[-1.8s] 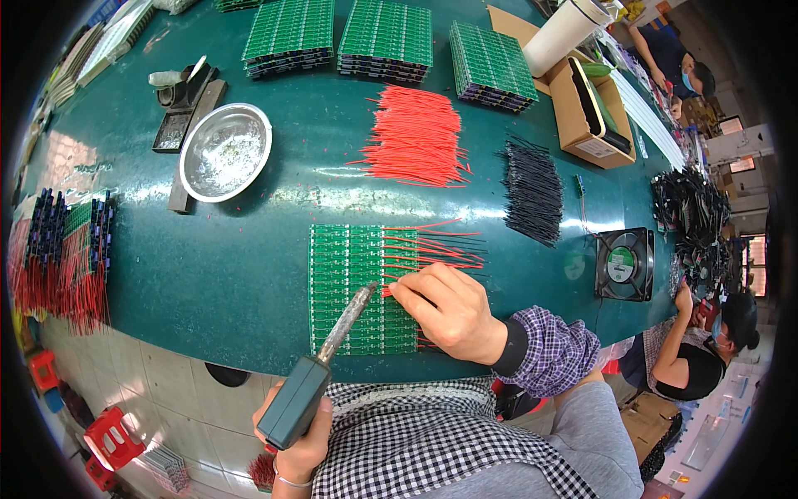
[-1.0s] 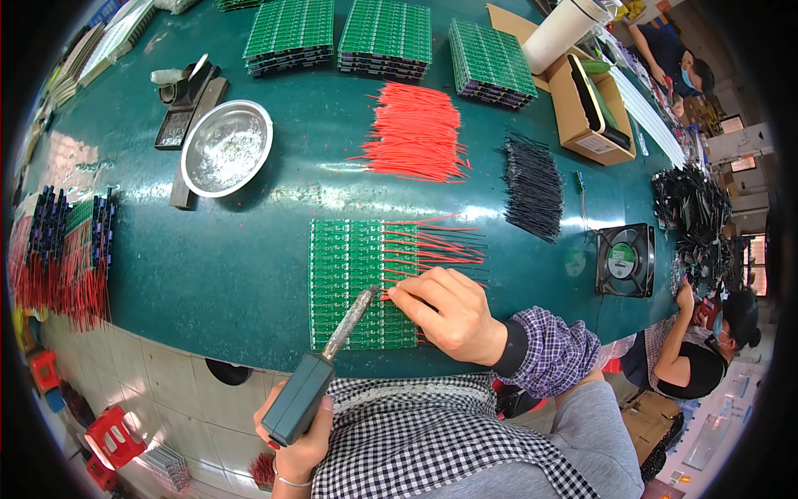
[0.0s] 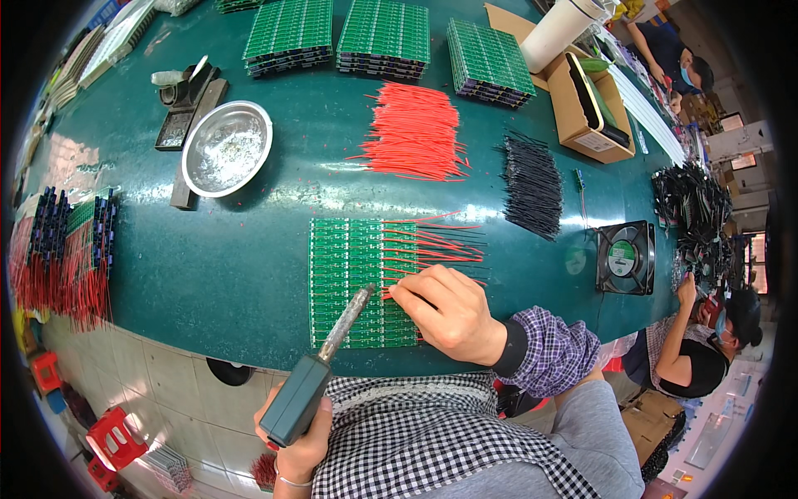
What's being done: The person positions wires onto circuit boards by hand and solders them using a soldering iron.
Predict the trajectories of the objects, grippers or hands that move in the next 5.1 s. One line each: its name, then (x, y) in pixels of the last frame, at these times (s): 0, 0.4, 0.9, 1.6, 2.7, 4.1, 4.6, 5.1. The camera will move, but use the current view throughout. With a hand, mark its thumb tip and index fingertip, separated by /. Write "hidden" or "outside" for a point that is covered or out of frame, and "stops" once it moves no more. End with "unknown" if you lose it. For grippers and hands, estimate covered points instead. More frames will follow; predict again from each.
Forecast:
soldering gun with dark green body: (307, 380) (124, 378) (306, 390) (306, 387) (310, 394) (308, 401) (314, 401) (308, 405)
small bunch of red wires: (387, 293) (386, 299) (387, 302) (387, 302) (386, 308) stops
left hand: (323, 401)/(309, 389) (178, 372)/(153, 348) (321, 411)/(308, 400) (324, 410)/(311, 400) (326, 415)/(311, 403) (324, 420)/(311, 408) (328, 419)/(317, 411) (323, 423)/(313, 416)
right hand: (411, 308)/(399, 287) (411, 313)/(401, 295) (407, 315)/(401, 299) (409, 314)/(401, 298) (407, 321)/(400, 306) (410, 328)/(398, 315) stops

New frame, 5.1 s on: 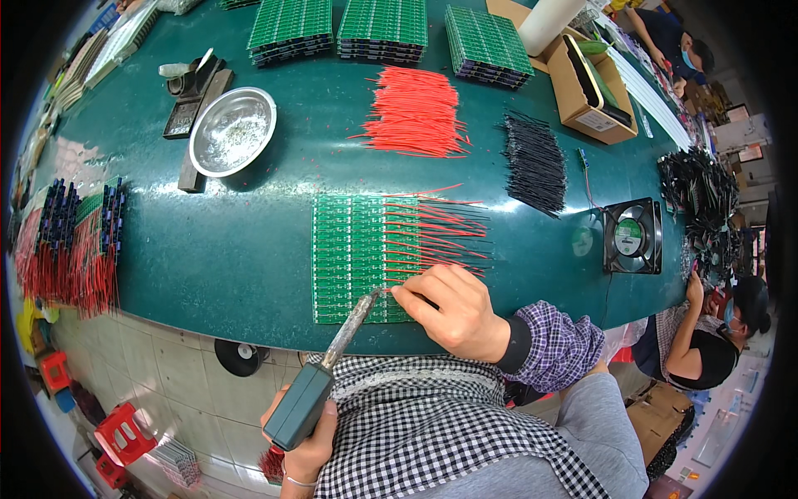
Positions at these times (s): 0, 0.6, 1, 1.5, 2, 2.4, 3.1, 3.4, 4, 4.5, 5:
soldering gun with dark green body: (312, 387) (317, 380) (313, 383) (311, 385) (316, 388) (317, 389) (303, 383) stops
small bunch of red wires: (390, 291) (389, 291) (390, 291) (390, 290) (393, 298) (391, 298) (432, 313) stops
left hand: (327, 405)/(316, 398) (331, 400)/(321, 391) (329, 403)/(318, 396) (330, 405)/(316, 395) (330, 406)/(318, 396) (330, 408)/(319, 400) (326, 402)/(308, 392) (319, 401)/(301, 386) (320, 404)/(301, 393) (320, 404)/(301, 386) (319, 403)/(300, 384)
right hand: (411, 305)/(404, 291) (412, 306)/(400, 291) (412, 305)/(401, 291) (413, 304)/(402, 291) (412, 310)/(403, 299) (414, 317)/(405, 300) (427, 216)/(426, 207) (417, 170)/(417, 161) (415, 205)/(419, 197) (425, 210)/(425, 203) (396, 155)/(395, 147)

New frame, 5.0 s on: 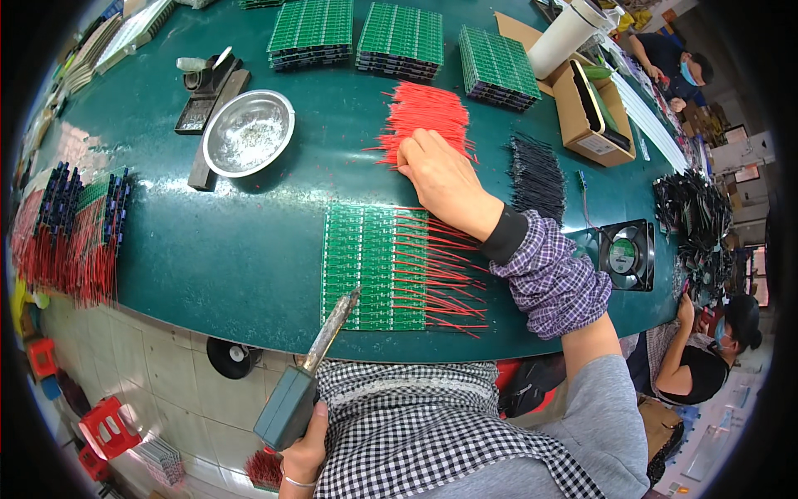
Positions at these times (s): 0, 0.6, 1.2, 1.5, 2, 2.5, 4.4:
soldering gun with dark green body: (295, 389) (302, 399) (321, 398) (322, 398) (315, 403) (318, 403) (216, 278)
single red wire: (399, 162) (394, 318) (398, 316) (398, 316) (398, 314) (397, 320) (433, 336)
left hand: (317, 408)/(299, 389) (324, 418)/(304, 400) (334, 419)/(322, 407) (334, 418)/(325, 408) (329, 424)/(319, 412) (330, 423)/(319, 411) (244, 300)/(224, 283)
right hand: (405, 169)/(405, 161) (416, 332)/(406, 319) (417, 329)/(407, 315) (417, 329)/(407, 313) (416, 328)/(407, 315) (413, 332)/(406, 323) (529, 204)/(532, 194)

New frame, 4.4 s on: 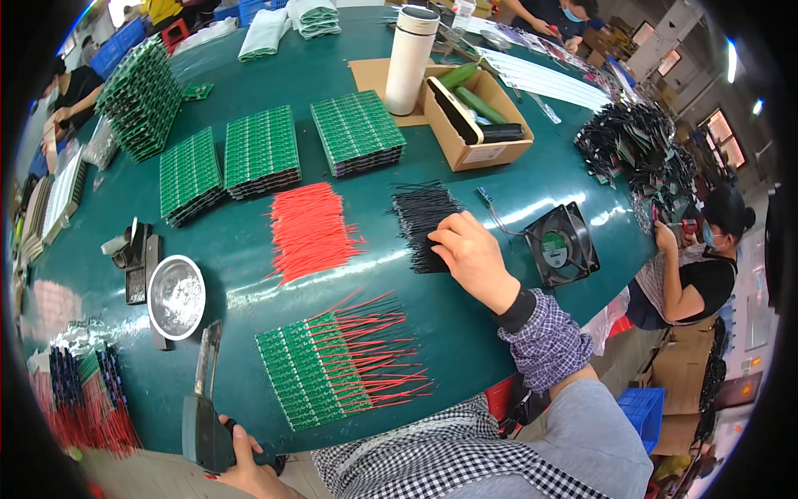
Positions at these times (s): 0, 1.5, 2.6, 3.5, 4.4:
soldering gun with dark green body: (204, 414) (249, 421) (291, 417) (288, 424) (295, 423)
small bunch of black wires: (433, 242) (317, 317) (316, 326) (318, 328) (320, 333)
left hand: (231, 425)/(212, 416) (273, 440)/(249, 419) (309, 433)/(294, 424) (307, 439)/(290, 431) (311, 439)/(297, 431)
right hand: (438, 248)/(435, 239) (341, 328)/(324, 313) (336, 335)/(322, 323) (338, 339)/(321, 325) (341, 342)/(324, 329)

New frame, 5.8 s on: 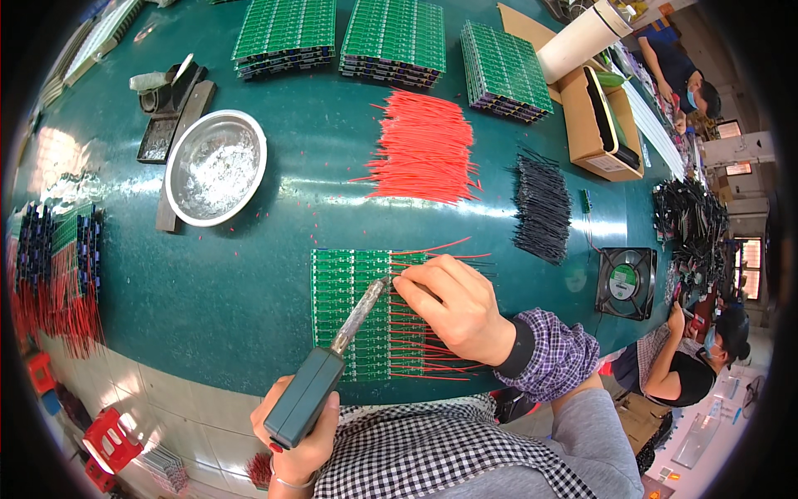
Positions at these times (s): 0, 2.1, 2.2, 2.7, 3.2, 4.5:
soldering gun with dark green body: (315, 375) (311, 383) (306, 384) (299, 384) stops
small bunch of black wires: (393, 279) (391, 287) (391, 288) (396, 297) (397, 295) (388, 298)
left hand: (331, 398)/(317, 385) (327, 403)/(314, 394) (323, 407)/(309, 397) (321, 405)/(302, 390) (321, 405)/(298, 390) (316, 407)/(293, 394)
right hand: (415, 301)/(404, 281) (412, 309)/(400, 287) (411, 310)/(400, 286) (419, 316)/(407, 297) (418, 318)/(408, 297) (411, 314)/(403, 301)

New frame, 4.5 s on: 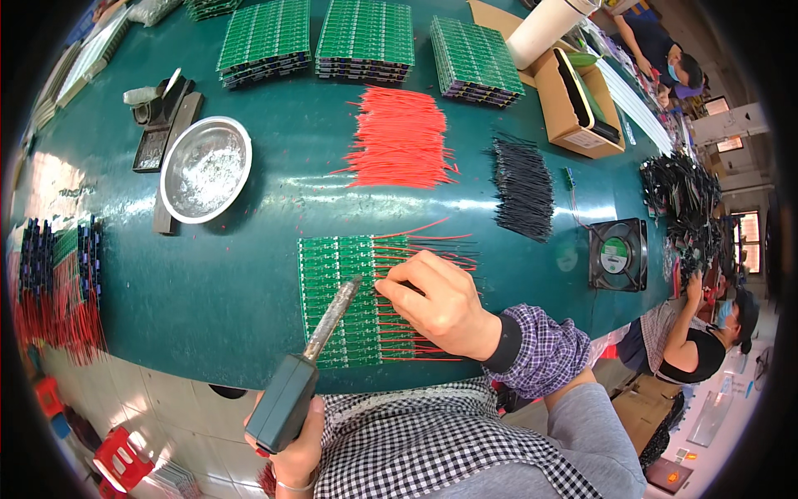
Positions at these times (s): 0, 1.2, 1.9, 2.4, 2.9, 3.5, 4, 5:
soldering gun with dark green body: (292, 380) (295, 384) (295, 385) (306, 383) (298, 392) (298, 393) (309, 390) (300, 392)
small bunch of black wires: (375, 283) (377, 282) (381, 290) (380, 292) (379, 291) (382, 301) stops
left hand: (313, 398)/(290, 386) (315, 403)/(299, 391) (317, 403)/(297, 389) (321, 405)/(308, 393) (316, 409)/(303, 399) (317, 409)/(300, 398) (323, 411)/(311, 402) (319, 411)/(301, 400)
right hand: (399, 298)/(389, 284) (400, 295)/(387, 282) (407, 307)/(391, 290) (405, 310)/(390, 291) (404, 310)/(389, 291) (407, 320)/(393, 302) stops

